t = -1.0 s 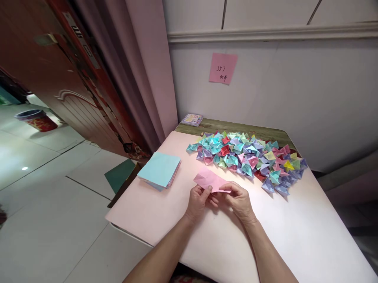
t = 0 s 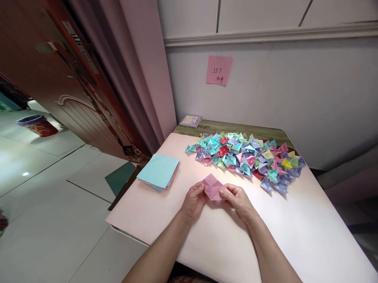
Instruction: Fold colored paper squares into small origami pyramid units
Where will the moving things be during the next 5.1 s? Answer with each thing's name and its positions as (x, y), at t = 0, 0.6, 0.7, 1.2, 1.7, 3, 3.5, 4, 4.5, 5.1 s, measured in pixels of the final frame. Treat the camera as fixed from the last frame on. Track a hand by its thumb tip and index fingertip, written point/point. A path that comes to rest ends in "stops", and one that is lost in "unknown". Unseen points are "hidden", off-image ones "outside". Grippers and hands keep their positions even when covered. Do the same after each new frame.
pink origami paper: (213, 188) (215, 186) (215, 185) (218, 195) (217, 203) (221, 198) (220, 200) (221, 200) (227, 206) (224, 204)
left hand: (206, 185)/(210, 184) (211, 187)/(215, 194) (218, 192)/(215, 197) (218, 193)/(217, 195) (214, 190)/(211, 200) (214, 193)/(213, 199) (214, 194)/(213, 201) (214, 194)/(213, 201) (220, 197)/(219, 204) (220, 196)/(220, 201)
right hand: (220, 190)/(219, 194) (219, 189)/(220, 191) (219, 189)/(221, 188) (219, 196)/(219, 196) (217, 198)/(222, 203) (225, 188)/(222, 191) (228, 187)/(223, 191) (227, 188)/(223, 189) (230, 196)/(226, 195) (223, 204)/(222, 196)

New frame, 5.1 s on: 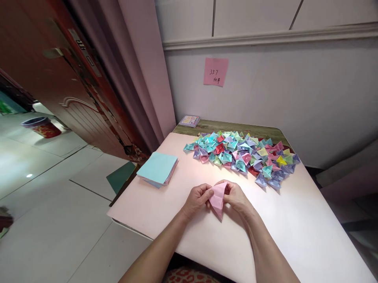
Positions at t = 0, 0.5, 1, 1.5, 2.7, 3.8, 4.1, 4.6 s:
pink origami paper: (218, 198) (220, 195) (224, 197) (222, 196) (212, 177) (214, 183) (213, 183) (211, 184)
left hand: (214, 191)/(215, 195) (215, 191)/(218, 195) (225, 223)/(223, 190) (219, 203)/(223, 191) (210, 183)/(216, 194) (216, 184)/(217, 187) (205, 180)/(216, 186) (217, 187)/(216, 188)
right hand: (217, 198)/(217, 191) (215, 195)/(217, 185) (218, 195)/(220, 188) (216, 196)/(219, 187) (220, 182)/(216, 185) (222, 181)/(218, 187) (217, 184)/(219, 185) (217, 184)/(215, 182)

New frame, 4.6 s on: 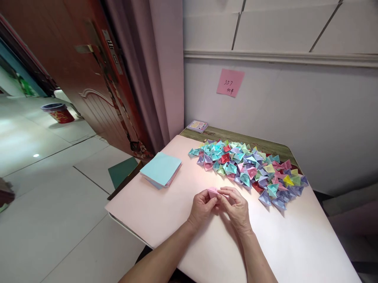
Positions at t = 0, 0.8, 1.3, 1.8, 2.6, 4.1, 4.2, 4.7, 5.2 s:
pink origami paper: (213, 193) (222, 204) (218, 200) (218, 200) (218, 199) (224, 209) (223, 210) (220, 202) (209, 205)
left hand: (220, 198)/(218, 199) (222, 201)/(217, 208) (215, 198)/(216, 201) (216, 196)/(217, 201) (214, 193)/(216, 199) (221, 213)/(221, 214) (220, 214)/(221, 212) (217, 204)/(214, 208) (214, 202)/(207, 196)
right hand: (219, 195)/(218, 192) (221, 195)/(220, 199) (223, 194)/(220, 194) (222, 197)/(220, 194) (220, 197)/(218, 203) (225, 205)/(224, 209) (226, 205)/(225, 211) (225, 200)/(224, 204) (212, 205)/(214, 202)

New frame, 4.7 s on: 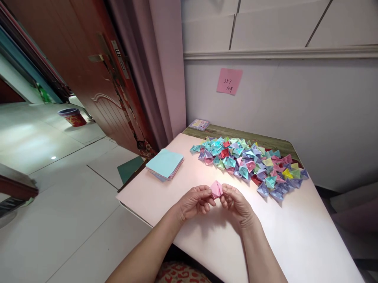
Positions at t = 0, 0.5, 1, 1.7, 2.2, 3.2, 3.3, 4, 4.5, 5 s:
pink origami paper: (217, 189) (208, 193) (208, 189) (209, 190) (211, 189) (209, 187) (209, 187) (208, 191) (208, 187) (210, 191)
left hand: (213, 191)/(212, 195) (211, 190)/(206, 186) (214, 190)/(213, 193) (216, 194)/(215, 195) (214, 190)/(215, 192) (214, 189)/(214, 189) (214, 188)/(213, 189) (209, 185)/(209, 190) (211, 188)/(209, 191) (210, 189)/(211, 191)
right hand: (221, 188)/(221, 192) (210, 193)/(212, 191) (213, 189)/(213, 180) (212, 191)/(209, 185) (214, 192)/(208, 186) (212, 188)/(210, 183) (213, 187)/(210, 184) (210, 189)/(209, 192) (214, 186)/(211, 190) (213, 189)/(211, 193)

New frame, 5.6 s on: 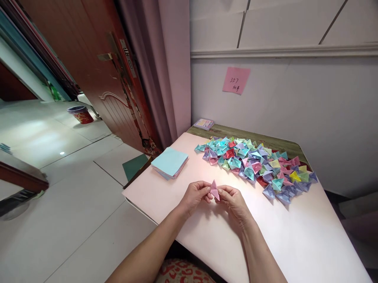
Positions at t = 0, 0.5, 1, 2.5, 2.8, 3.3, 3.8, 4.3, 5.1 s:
pink origami paper: (214, 191) (219, 193) (221, 193) (213, 188) (215, 186) (213, 187) (213, 191) (209, 202) (210, 195)
left hand: (213, 187)/(213, 188) (216, 190)/(213, 190) (218, 192)/(218, 197) (216, 191)/(214, 194) (217, 191)/(215, 193) (215, 189)/(217, 191) (213, 188)/(211, 193) (195, 174)/(195, 180) (207, 191)/(209, 188)
right hand: (218, 189)/(215, 191) (216, 193)/(219, 190) (217, 194)/(222, 194) (217, 190)/(215, 186) (218, 191)/(215, 191) (216, 190)/(213, 187) (214, 191)/(212, 194) (228, 183)/(227, 188) (215, 193)/(215, 190)

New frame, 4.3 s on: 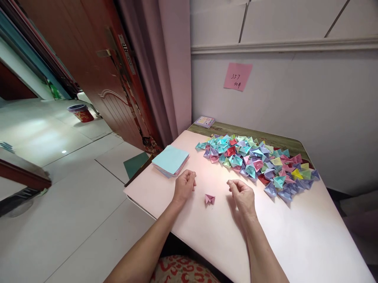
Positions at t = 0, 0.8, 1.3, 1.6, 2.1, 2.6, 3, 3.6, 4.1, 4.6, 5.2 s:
pink origami paper: (210, 200) (210, 193) (210, 193) (210, 192) (210, 192) (209, 193) (210, 194) (205, 169) (205, 144) stops
light blue paper square: (170, 159) (170, 159) (170, 159) (170, 159) (170, 159) (170, 159) (170, 159) (170, 159) (172, 158) (169, 159) (210, 180)
left hand: (196, 172)/(196, 178) (208, 189)/(210, 186) (202, 190)/(206, 187) (199, 190)/(207, 192) (208, 192)/(209, 193) (209, 193)/(209, 193) (208, 193)/(209, 193) (206, 166)/(207, 170) (176, 151)/(175, 148) (179, 167)/(176, 160) (205, 191)/(215, 186)
right hand: (229, 180)/(228, 186) (216, 190)/(216, 188) (216, 189)/(215, 191) (219, 193)/(212, 192) (217, 194)/(210, 192) (213, 196)/(213, 197) (212, 196)/(210, 195) (215, 188)/(215, 180) (219, 185)/(217, 189) (219, 186)/(218, 191) (227, 191)/(226, 175)

